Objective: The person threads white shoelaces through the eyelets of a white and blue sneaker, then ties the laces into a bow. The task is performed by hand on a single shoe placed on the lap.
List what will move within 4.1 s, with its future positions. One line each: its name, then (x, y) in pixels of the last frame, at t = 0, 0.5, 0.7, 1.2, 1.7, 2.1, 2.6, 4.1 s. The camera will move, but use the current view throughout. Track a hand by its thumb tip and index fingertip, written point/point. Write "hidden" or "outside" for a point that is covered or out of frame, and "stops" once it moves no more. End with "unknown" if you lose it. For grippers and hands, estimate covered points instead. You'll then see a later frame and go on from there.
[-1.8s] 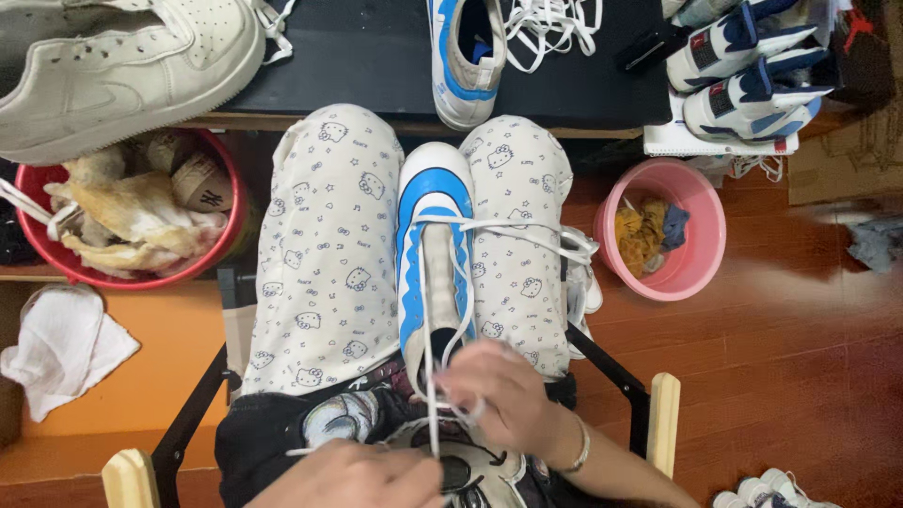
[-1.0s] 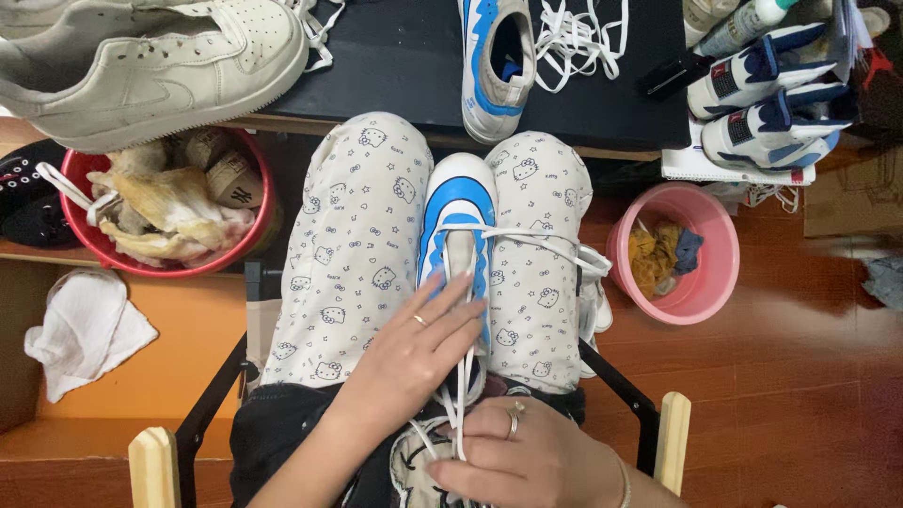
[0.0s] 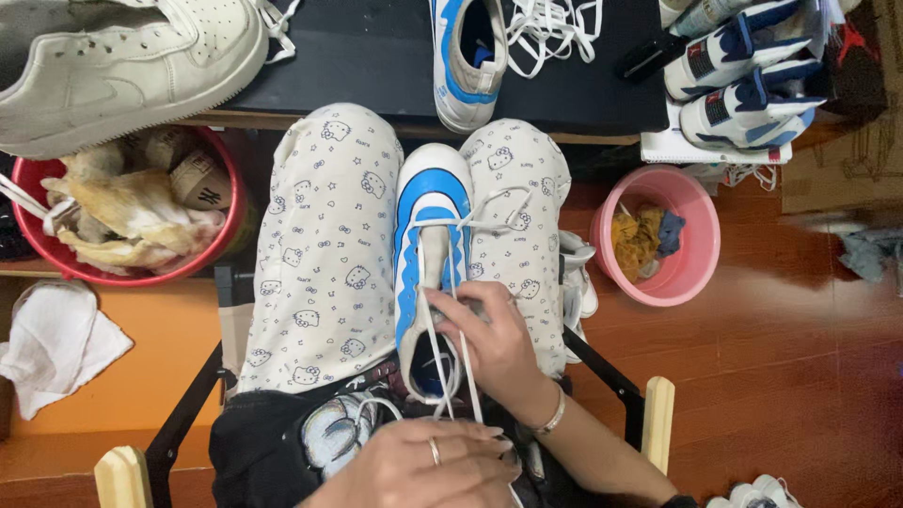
white and blue sneaker: (433, 265) (434, 269) (451, 258) (442, 280) (434, 296) (436, 288) (436, 293) (438, 273)
white shoelace: (449, 346) (452, 378) (453, 405) (452, 386) (448, 386) (448, 392) (440, 399) (430, 388)
left hand: (489, 499)/(504, 476) (439, 356)/(421, 264) (434, 340)/(429, 268) (463, 275)/(468, 180) (466, 269)/(459, 182) (431, 224)/(457, 180) (429, 257)/(455, 214) (411, 281)/(428, 237)
right hand: (440, 328)/(429, 289) (437, 359)/(445, 334) (436, 393)/(450, 365) (431, 362)/(447, 354) (439, 463)/(454, 425) (445, 494)/(456, 474) outside/(472, 504) (463, 289)/(481, 268)

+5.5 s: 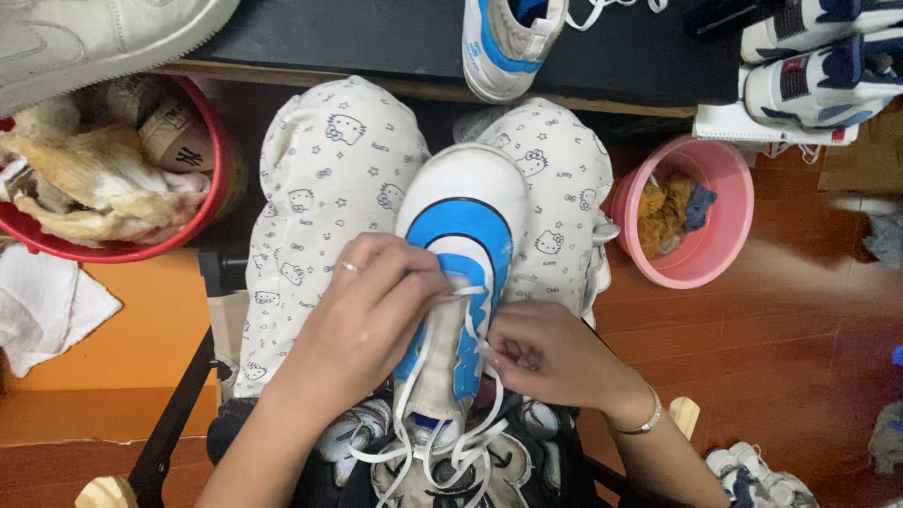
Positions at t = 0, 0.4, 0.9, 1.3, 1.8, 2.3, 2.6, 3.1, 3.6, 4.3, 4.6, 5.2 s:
white and blue sneaker: (454, 294) (462, 302) (463, 285) (453, 265) (447, 273) (441, 287) (452, 282) (453, 279) (459, 286) (459, 285) (458, 289) (460, 293)
white shoelace: (437, 416) (433, 429) (474, 282) (459, 277) (456, 270) (447, 289) (457, 273) (478, 419) (493, 403) (425, 393) (409, 366) (478, 341)
left hand: (430, 309)/(442, 287) (446, 287)/(452, 263) (444, 304)/(440, 292) (476, 311)/(458, 313) (487, 376)/(466, 372) (469, 407)/(448, 400) (491, 402)/(477, 394) (470, 397)/(449, 398) (449, 356)/(451, 330) (384, 428)/(399, 405) (238, 476)/(349, 450) (459, 352)/(458, 356)
right hand: (491, 363)/(513, 354) (477, 299)/(491, 278) (501, 295)/(496, 284) (486, 286)/(482, 281) (481, 266)/(479, 262) (472, 308)/(470, 285) (482, 286)/(481, 267) (476, 340)/(493, 316) (515, 389)/(515, 380) (477, 306)/(475, 274) (468, 307)/(475, 287) (486, 318)/(497, 319)

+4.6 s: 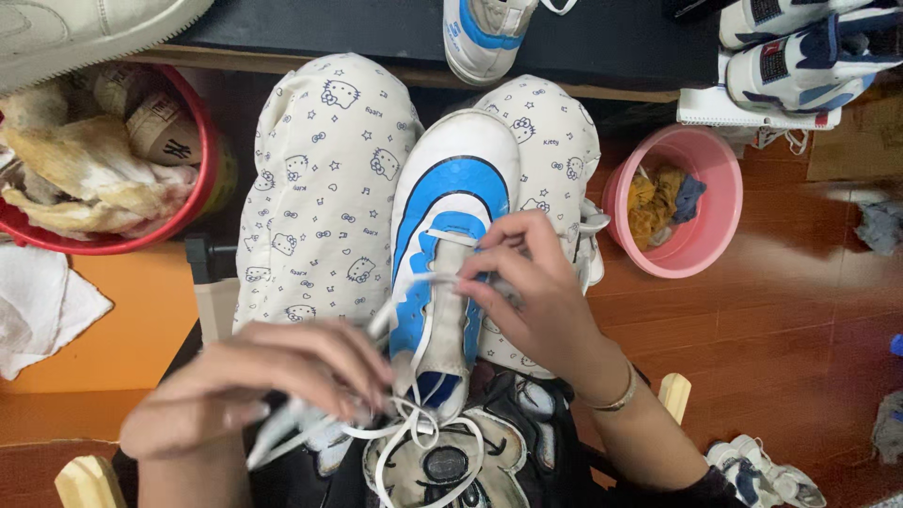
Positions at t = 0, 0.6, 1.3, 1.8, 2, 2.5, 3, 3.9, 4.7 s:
white shoelace: (402, 339) (469, 315) (466, 253) (431, 301) (433, 298) (446, 283) (450, 295) (464, 232) (432, 278)
left hand: (235, 429)/(342, 410) (451, 326)/(450, 332) (401, 291)/(415, 304) (403, 290)/(414, 276) (367, 319)/(414, 285) (398, 305)/(396, 309) (435, 259)/(451, 298) (331, 342)/(347, 327) (400, 301)/(413, 289)
right hand: (460, 289)/(467, 268) (476, 292)/(488, 294) (527, 196)/(526, 213) (446, 311)/(451, 294) (457, 304)/(453, 294) (496, 281)/(512, 308) (468, 297)/(480, 305) (610, 129)/(623, 144) (431, 304)/(431, 283)

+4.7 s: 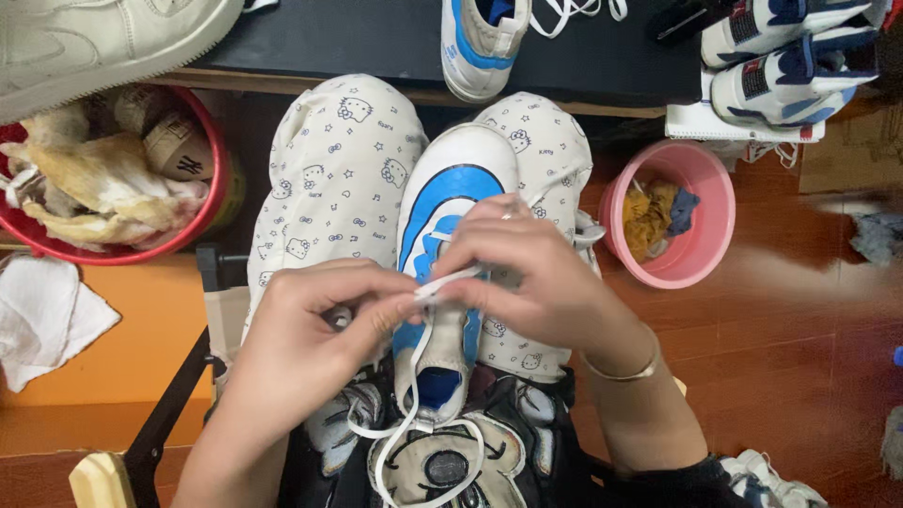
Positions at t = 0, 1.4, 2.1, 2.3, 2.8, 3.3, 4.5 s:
white shoelace: (437, 288) (420, 305) (426, 269) (430, 272) (445, 285) (434, 282) (413, 255)
left hand: (407, 310)/(419, 299) (405, 298)/(402, 285) (366, 293)/(376, 278) (406, 282)/(424, 266) (419, 340)/(431, 330) (408, 364)/(414, 351) (414, 252)/(413, 252)
right hand: (436, 311)/(437, 292) (439, 292)/(425, 255) (449, 254)/(466, 259) (452, 265)/(465, 263) (490, 175)/(503, 179) (490, 153)/(497, 157) (461, 269)/(438, 247)

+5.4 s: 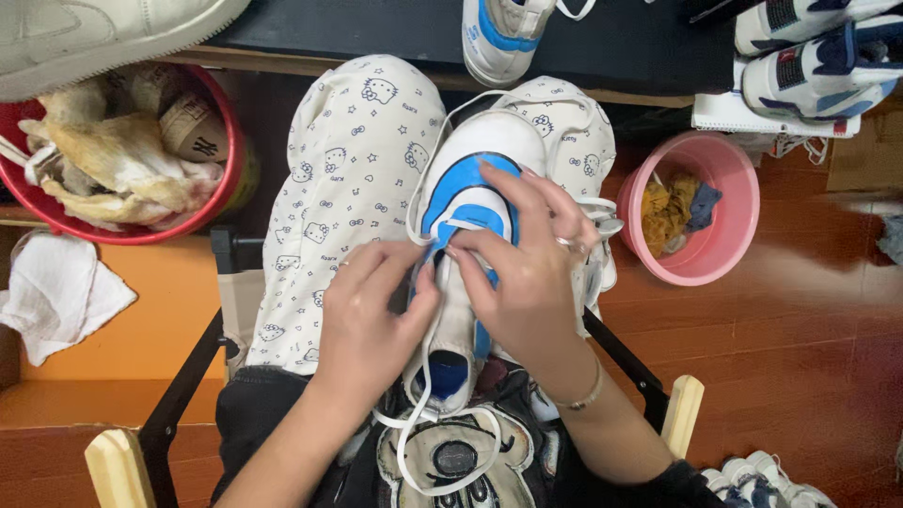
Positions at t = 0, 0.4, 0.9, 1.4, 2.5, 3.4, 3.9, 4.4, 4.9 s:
white and blue sneaker: (460, 265) (465, 265) (483, 254) (462, 263) (456, 267) (494, 273) (483, 299) (487, 320) (478, 273)
white shoelace: (430, 282) (462, 293) (468, 360) (461, 323) (458, 278) (469, 280) (466, 334) (481, 351) (481, 326)
left hand: (428, 272)/(422, 248) (427, 283)/(420, 271) (436, 343)/(458, 294) (452, 335)/(463, 304) (417, 121)/(434, 96) (490, 189)/(515, 160) (403, 280)/(462, 215) (426, 276)/(478, 225) (449, 325)/(480, 303)
right hand: (456, 258)/(458, 249) (488, 313)/(490, 303) (502, 418)/(498, 409) (472, 268)/(470, 216) (477, 271)/(442, 247) (491, 271)/(464, 261) (453, 310)/(451, 303) (483, 451)/(481, 451) (542, 427)/(517, 414)

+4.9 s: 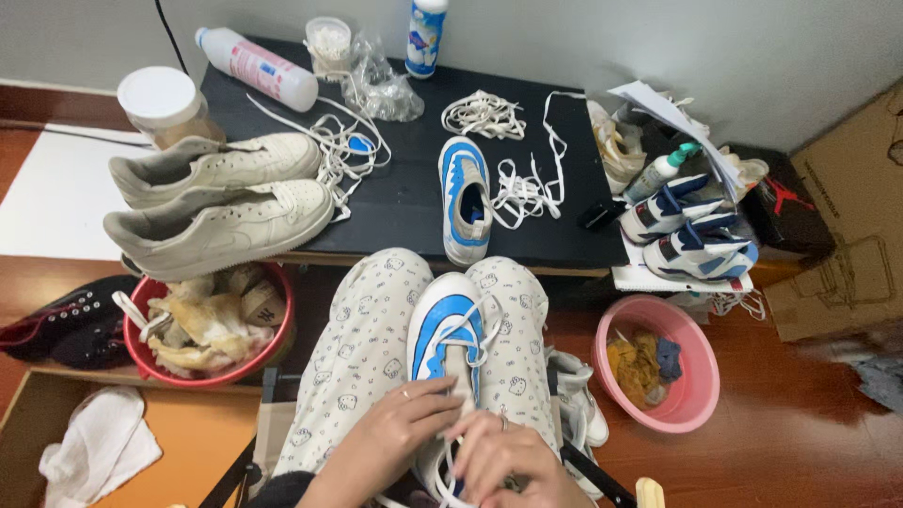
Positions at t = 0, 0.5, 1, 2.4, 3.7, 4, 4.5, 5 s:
white and blue sneaker: (446, 374) (447, 359) (444, 373) (467, 361) (447, 354) (446, 363) (444, 364) (448, 371)
white shoelace: (454, 423) (452, 430) (435, 437) (422, 475) (416, 458) (430, 446) (423, 451) (441, 456)
left hand: (433, 432)/(456, 410) (420, 433)/(442, 414) (406, 425)/(409, 410) (426, 385)/(433, 335) (423, 372)/(416, 341) (420, 374)/(416, 343) (411, 383)/(410, 375) (427, 408)/(424, 401)
right hand: (497, 493)/(483, 495) (470, 370)/(457, 364) (459, 384)/(449, 363) (416, 472)/(426, 454) outside (448, 370)/(444, 349) (443, 350)/(439, 339) (448, 370)/(448, 364)

